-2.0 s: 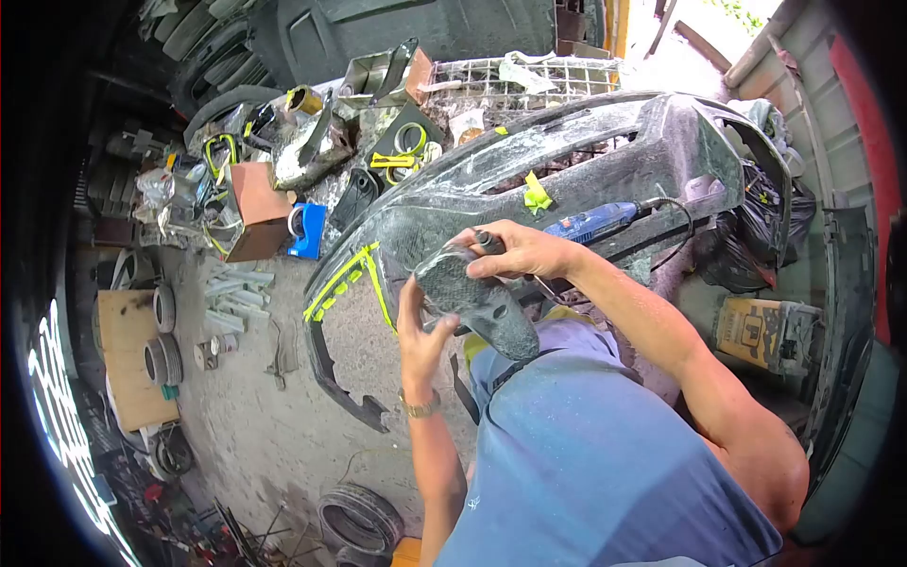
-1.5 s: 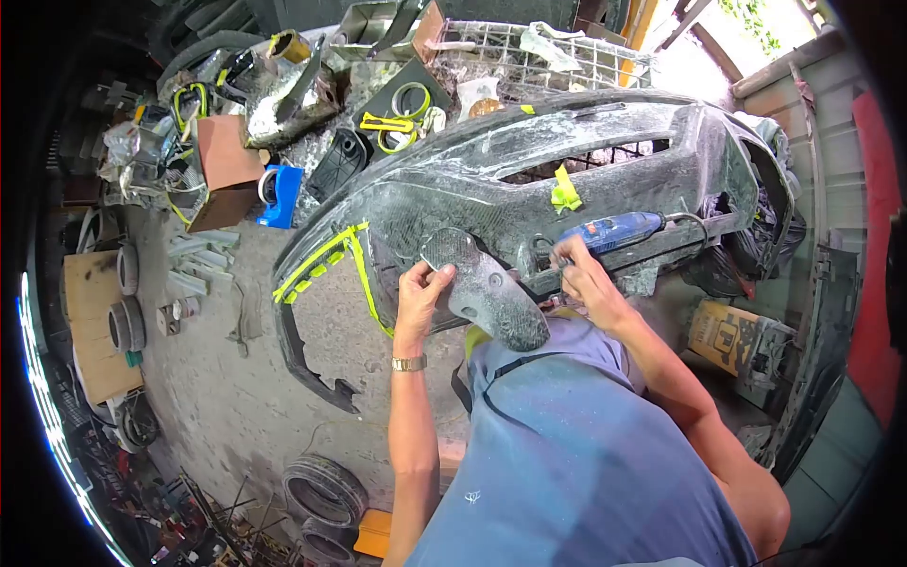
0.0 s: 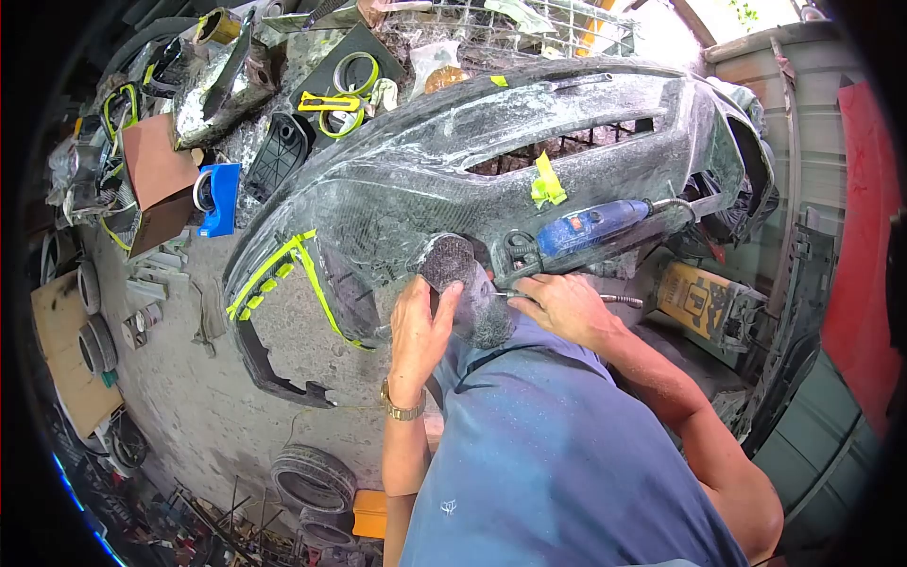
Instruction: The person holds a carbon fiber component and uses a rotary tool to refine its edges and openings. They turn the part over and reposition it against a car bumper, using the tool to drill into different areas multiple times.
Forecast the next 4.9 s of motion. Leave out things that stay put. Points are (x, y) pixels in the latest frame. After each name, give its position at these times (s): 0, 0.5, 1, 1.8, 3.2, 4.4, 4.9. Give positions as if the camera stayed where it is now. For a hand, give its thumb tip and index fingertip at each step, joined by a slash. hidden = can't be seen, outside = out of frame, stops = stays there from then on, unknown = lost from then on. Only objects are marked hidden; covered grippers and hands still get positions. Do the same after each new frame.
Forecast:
dusty carbon fiber component: (466, 288) (467, 289) (466, 287) (464, 289) (420, 321) (450, 330) (450, 332)
black flex-shaft rotary tool handpiece: (546, 295) (546, 306) (544, 313) (541, 317) (541, 282) (539, 337) (539, 336)
left hand: (458, 285)/(443, 281) (459, 290)/(442, 292) (458, 290)/(443, 292) (459, 288)/(444, 288) (360, 359)/(345, 322) (448, 371)/(429, 356) (454, 373)/(424, 356)
right hand: (516, 303)/(527, 294) (515, 307)/(526, 301) (511, 310)/(522, 306) (510, 313)/(519, 310) (530, 286)/(530, 273) (510, 348)/(519, 328) (512, 346)/(519, 327)

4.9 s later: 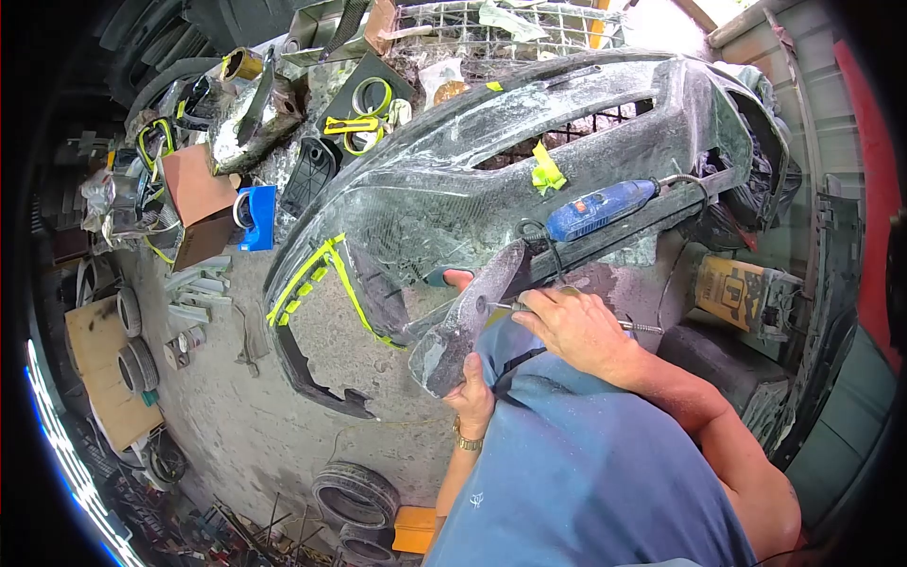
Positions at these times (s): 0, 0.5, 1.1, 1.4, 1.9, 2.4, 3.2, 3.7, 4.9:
dusty carbon fiber component: (468, 316) (468, 317) (469, 317) (470, 317) (469, 317) (463, 297) (501, 320) (505, 329) (487, 297)
black flex-shaft rotary tool handpiece: (550, 312) (546, 326) (548, 318) (549, 322) (546, 312) (573, 227) (570, 230) (575, 241) (527, 160)
left hand: (472, 355)/(444, 341) (475, 356)/(446, 341) (475, 356)/(445, 340) (474, 356)/(445, 342) (475, 355)/(446, 340) (402, 353)/(410, 321) (421, 346)/(461, 314) (432, 344)/(469, 315) (474, 372)/(459, 315)
right hand: (523, 322)/(530, 306) (520, 329)/(532, 319) (520, 325)/(530, 315) (519, 326)/(529, 320) (519, 318)/(529, 309) (540, 233)/(549, 214) (524, 231)/(513, 235) (527, 251)/(520, 249) (489, 182)/(480, 170)

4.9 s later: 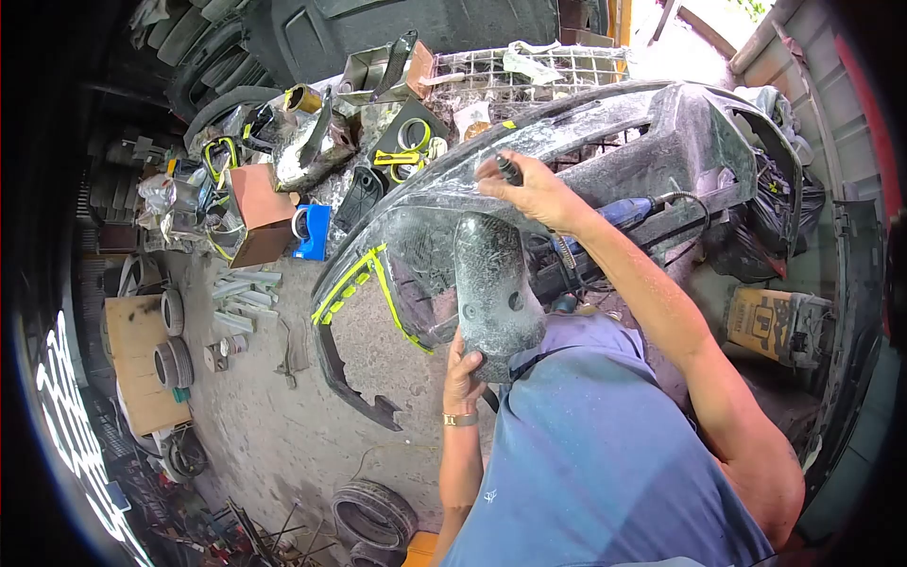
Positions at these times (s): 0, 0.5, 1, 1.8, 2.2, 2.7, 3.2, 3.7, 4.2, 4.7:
black flex-shaft rotary tool handpiece: (513, 174) (554, 279) (558, 293) (555, 298) (553, 309) (553, 304) (553, 313) stops
left hand: (479, 356)/(474, 313) (511, 334)/(490, 309) (519, 325)/(498, 309) (520, 323)/(501, 310) (521, 323)/(502, 311) (521, 323)/(501, 312) (524, 324)/(504, 312) stops
right hand: (483, 190)/(481, 184) (539, 282)/(537, 273) (536, 301)/(545, 292) (528, 306)/(535, 297) (528, 310)/(538, 305) (529, 301)/(540, 300) (528, 311)/(539, 310) stops

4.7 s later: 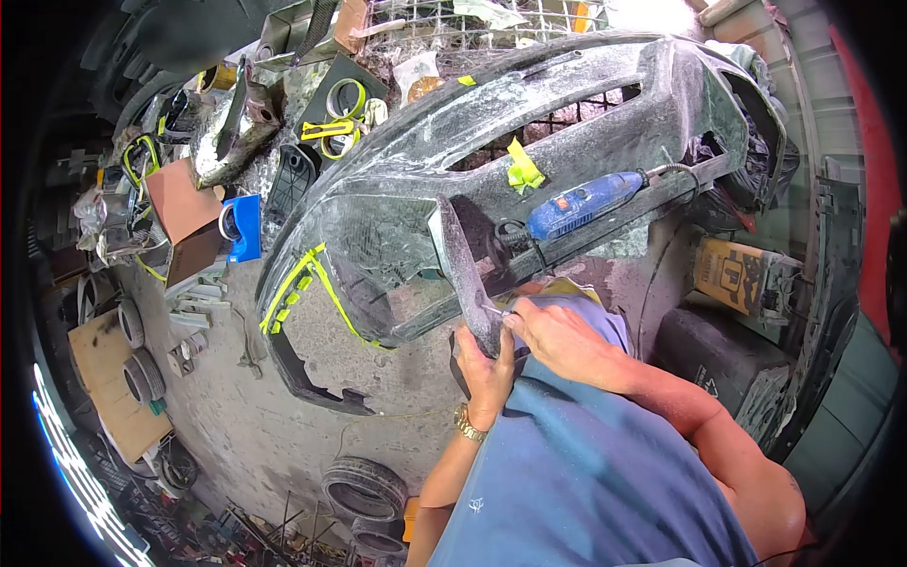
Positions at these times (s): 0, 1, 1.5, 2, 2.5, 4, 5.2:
dusty carbon fiber component: (468, 279) (430, 285) (407, 280) (408, 288) (425, 296) stops
black flex-shaft rotary tool handpiece: (539, 326) (544, 265) (502, 242) (518, 238) (529, 301) (523, 308) (520, 295)
left hand: (507, 326)/(479, 315) (464, 349)/(429, 314) (437, 386)/(408, 305) (384, 310)/(382, 293) (411, 305)/(405, 292) stops
right hand: (511, 324)/(524, 319) (511, 275)/(515, 258) (464, 250)/(453, 238) (502, 245)/(506, 216) (505, 317)/(521, 301) (499, 319)/(512, 304) (494, 310)/(505, 296)

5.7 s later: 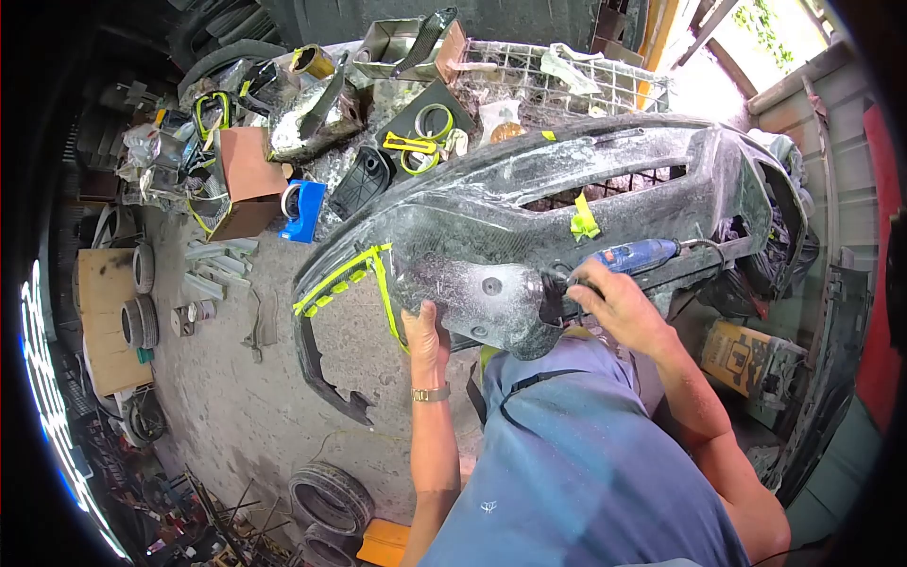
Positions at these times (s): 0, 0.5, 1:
dusty carbon fiber component: (482, 303) (494, 299) (504, 292)
black flex-shaft rotary tool handpiece: (588, 286) (585, 306) (567, 318)
left hand: (427, 303)/(417, 273) (498, 259)/(490, 242) (519, 262)/(500, 233)
right hand: (574, 291)/(575, 280) (562, 312)/(572, 304) (546, 324)/(559, 317)

